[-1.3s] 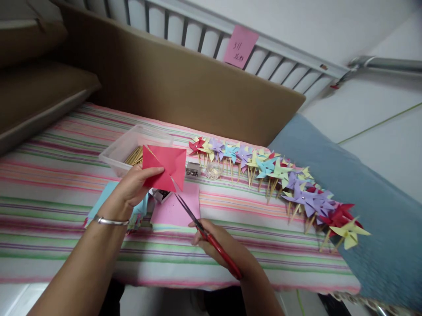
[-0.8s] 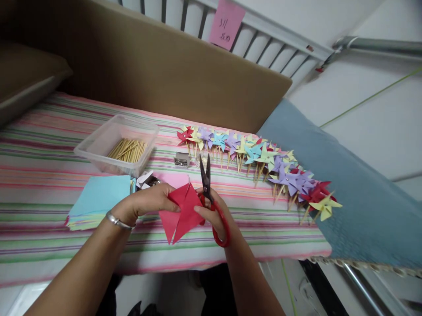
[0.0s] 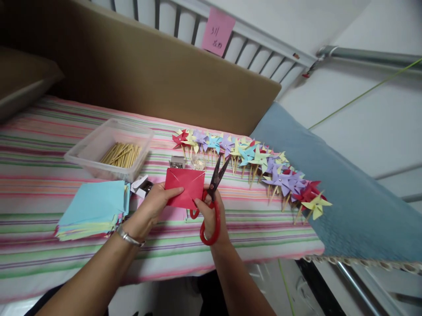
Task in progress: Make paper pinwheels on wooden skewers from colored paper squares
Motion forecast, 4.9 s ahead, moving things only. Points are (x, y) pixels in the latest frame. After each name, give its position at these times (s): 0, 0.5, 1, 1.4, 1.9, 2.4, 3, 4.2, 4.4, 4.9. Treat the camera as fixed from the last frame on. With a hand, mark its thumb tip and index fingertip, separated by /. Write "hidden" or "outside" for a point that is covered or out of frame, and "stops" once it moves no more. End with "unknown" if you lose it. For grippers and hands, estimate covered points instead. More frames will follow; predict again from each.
red paper square: (185, 188) (162, 173) (150, 169) (150, 169) (150, 169) (151, 168) (150, 169) (152, 169) (159, 169) (178, 173)
red-handled scissors: (212, 197) (201, 206) (186, 221) (186, 221) (186, 221) (185, 221) (184, 221) (237, 212) stops
left hand: (185, 188)/(186, 186) (165, 175)/(161, 175) (154, 170)/(150, 172) (154, 172)/(151, 171) (154, 171)/(150, 171) (154, 171)/(152, 168) (152, 171)/(148, 172) (153, 170)/(153, 167) (162, 170)/(162, 166) (180, 176)/(178, 170)
right hand: (196, 197)/(201, 189) (186, 209)/(188, 194) (172, 224)/(171, 219) (171, 225)/(171, 220) (171, 225)/(171, 220) (170, 224)/(171, 221) (171, 226)/(171, 221) (191, 179)/(190, 177) (193, 177)/(191, 175) (189, 183)/(189, 181)

